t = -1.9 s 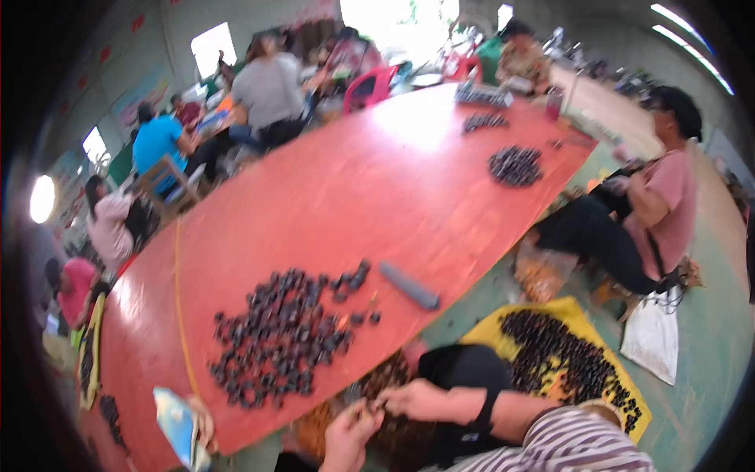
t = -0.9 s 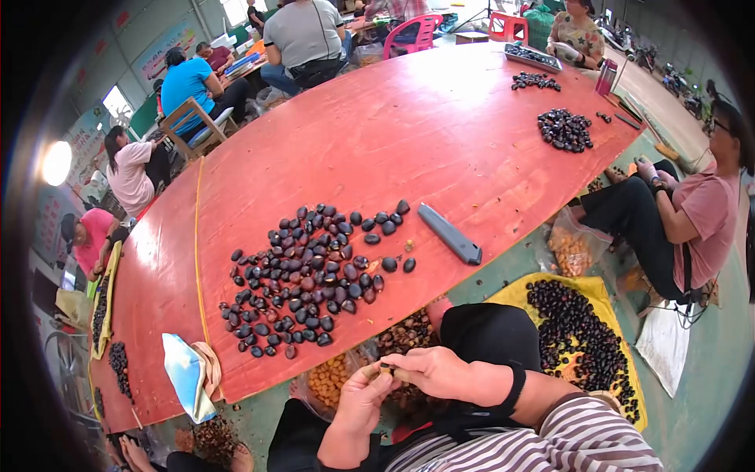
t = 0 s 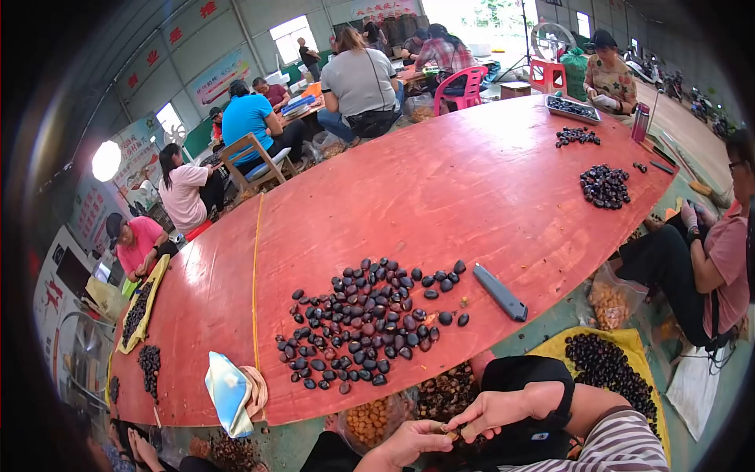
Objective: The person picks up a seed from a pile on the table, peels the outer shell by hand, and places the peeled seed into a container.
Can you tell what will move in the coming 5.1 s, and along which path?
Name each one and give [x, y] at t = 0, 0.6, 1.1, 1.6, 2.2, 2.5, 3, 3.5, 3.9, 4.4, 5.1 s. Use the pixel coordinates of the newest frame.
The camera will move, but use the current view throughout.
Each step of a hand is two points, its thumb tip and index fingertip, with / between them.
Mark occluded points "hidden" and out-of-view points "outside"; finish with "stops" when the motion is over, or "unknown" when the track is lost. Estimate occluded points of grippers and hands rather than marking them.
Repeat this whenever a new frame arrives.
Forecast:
dark seed with yellow kernel: [452, 433] [435, 407] [431, 401] [429, 403] [438, 406] [443, 417] [421, 403] [422, 407] [426, 405] [431, 408] [432, 408]
left hand: [446, 439]/[451, 430] [433, 417]/[437, 404] [426, 410]/[426, 396] [433, 411]/[426, 398] [441, 415]/[439, 401] [442, 425]/[446, 412] [419, 411]/[420, 396] [418, 408]/[423, 393] [425, 410]/[426, 397] [433, 412]/[431, 397] [433, 414]/[430, 399]
right hand: [468, 433]/[448, 431] [456, 406]/[446, 393] [442, 417]/[430, 393] [441, 411]/[431, 392] [450, 410]/[439, 402] [457, 416]/[443, 408] [456, 400]/[450, 389] [434, 417]/[426, 394] [437, 413]/[428, 397] [438, 416]/[432, 401] [440, 410]/[433, 404]

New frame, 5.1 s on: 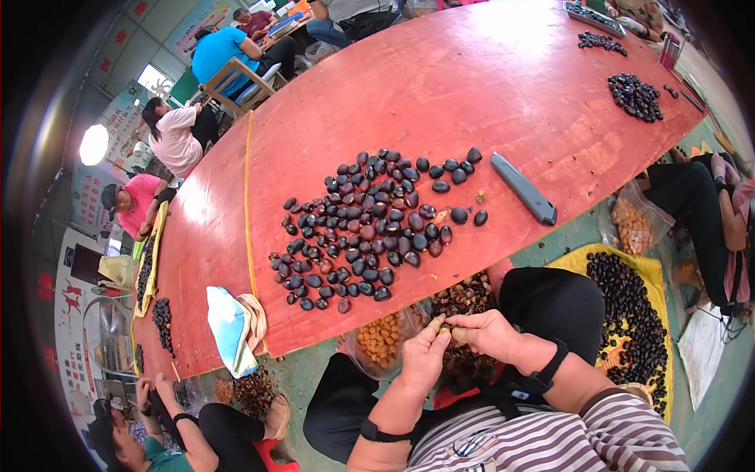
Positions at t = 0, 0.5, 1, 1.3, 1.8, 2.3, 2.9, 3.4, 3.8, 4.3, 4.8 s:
dark seed with yellow kernel: [445, 329] [441, 335] [445, 350] [452, 367] [473, 387] [423, 341] [436, 359] [429, 359] [431, 371] [417, 348] [428, 351]
left hand: [445, 336]/[442, 317] [443, 340]/[441, 320] [448, 354]/[457, 345] [455, 373]/[463, 363] [475, 396]/[481, 378] [425, 350]/[429, 331] [437, 366]/[444, 355] [431, 366]/[438, 353] [431, 377]/[437, 369] [414, 355]/[418, 334] [429, 357]/[431, 343]
right hand: [454, 333]/[445, 324] [453, 337]/[444, 327] [461, 355]/[443, 341] [470, 370]/[452, 358] [457, 363]/[442, 357] [448, 356]/[431, 330] [450, 362]/[432, 349] [443, 363]/[426, 352] [448, 374]/[428, 364] [450, 345]/[438, 328] [441, 360]/[424, 344]

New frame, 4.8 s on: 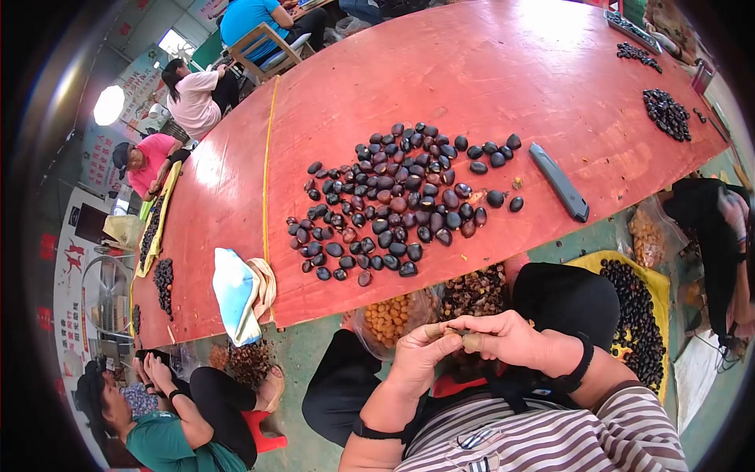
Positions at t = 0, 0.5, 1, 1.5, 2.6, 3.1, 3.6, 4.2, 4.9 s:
reddish-brown seed: [349, 235] [349, 235] [349, 235] [349, 235] [343, 223] [440, 316] [457, 329] [457, 322] [456, 316]
small metal peeling blade: [462, 333] hidden hidden hidden hidden [467, 316] [470, 333] [475, 325] [480, 315]
left hand: [453, 340]/[456, 326] [447, 333]/[449, 319] [450, 339]/[452, 323] [394, 325]/[391, 312] [344, 236]/[336, 220] [439, 331]/[434, 304] [462, 343]/[458, 316] [463, 336]/[461, 314] [448, 322]/[449, 301]
right hand: [465, 344]/[449, 326] [473, 313]/[462, 301] [464, 335]/[447, 319] [473, 308]/[471, 289] [475, 315]/[471, 300] [471, 333]/[456, 300] [476, 348]/[459, 317] [473, 328]/[458, 313] [481, 330]/[470, 307]

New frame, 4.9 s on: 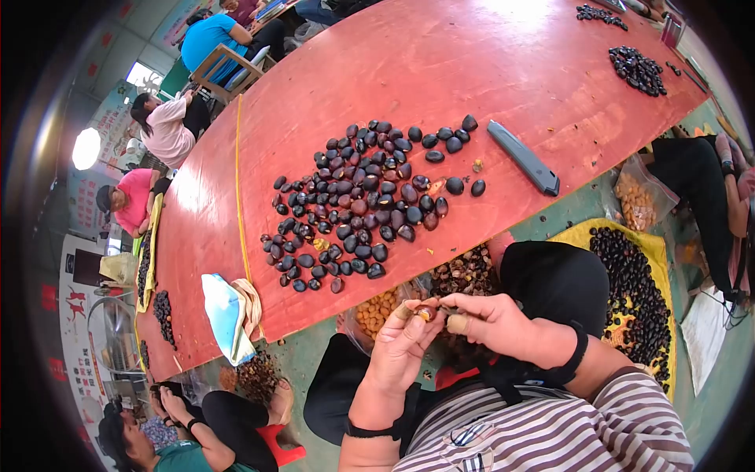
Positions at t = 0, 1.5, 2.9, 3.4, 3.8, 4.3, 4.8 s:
reddish-brown seed: [425, 314] [449, 307] [451, 331] [431, 325] [435, 320] stops
small metal peeling blade: [448, 310] hidden [464, 297] [448, 325] [450, 323] stops
left hand: [418, 321]/[417, 298] [444, 313]/[448, 301] [452, 344]/[455, 321] [427, 331]/[431, 311] [436, 327]/[440, 309] [434, 330]/[432, 310] [440, 329]/[436, 310]
right hand: [452, 325]/[437, 302] [462, 314]/[449, 296] [469, 306]/[460, 291] [453, 337]/[432, 312] [451, 328]/[437, 309] stops

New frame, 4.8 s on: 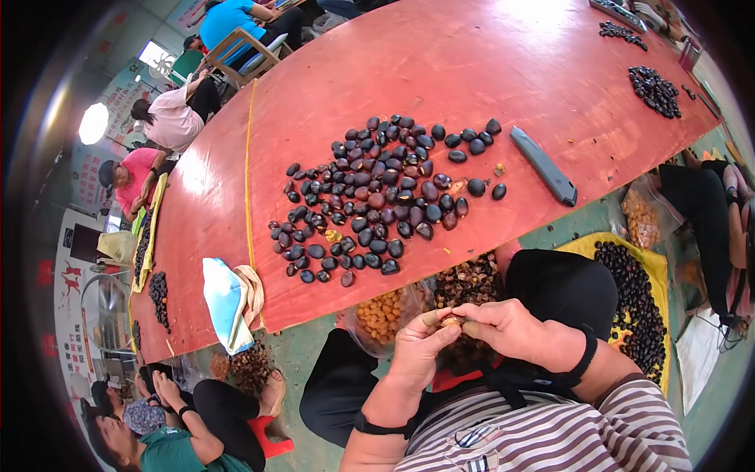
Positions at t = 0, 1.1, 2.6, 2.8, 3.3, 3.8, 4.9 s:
reddish-brown seed: [451, 322] [453, 330] [432, 328] [438, 333] [451, 336] stops
small metal peeling blade: [462, 320] [466, 328] [462, 320] [454, 332] [458, 329] [457, 332] hidden
left hand: [453, 330]/[449, 310] [463, 333]/[469, 323] [431, 333]/[434, 312] [435, 340]/[439, 320] [445, 339]/[454, 322] [449, 339]/[452, 326] [452, 337]/[456, 328]
right hand: [468, 330]/[453, 312] [468, 338]/[455, 319] [468, 334]/[454, 311] [458, 346]/[440, 317] [465, 340]/[446, 323] [464, 345]/[444, 324] [455, 338]/[448, 333]

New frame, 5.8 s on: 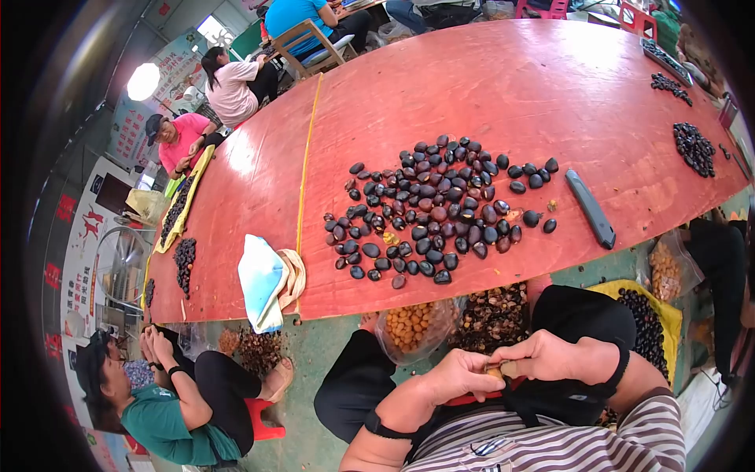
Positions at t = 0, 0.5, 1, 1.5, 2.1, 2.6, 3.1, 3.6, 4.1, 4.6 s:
black seed: hidden hidden hidden hidden [453, 272] [485, 324] [481, 332] [474, 333] stops
small metal peeling blade: hidden hidden hidden hidden [507, 295] [503, 330] [498, 341] [490, 341] [484, 334] hidden
left hand: [501, 379]/[505, 376] [428, 341]/[424, 322] [359, 198]/[358, 185] [384, 199]/[379, 188] [456, 285]/[449, 263] [487, 338]/[482, 314] [481, 348]/[476, 323] [475, 345]/[468, 325] [473, 341]/[468, 325] [479, 338]/[471, 325]
right hand: [505, 369]/[490, 360] [517, 326]/[514, 307] [505, 323]/[501, 312] [503, 323]/[498, 310] [511, 308]/[497, 285] [503, 344]/[490, 318] [501, 355]/[488, 322] [491, 354]/[484, 322] [488, 345]/[482, 320] [486, 338]/[483, 319]

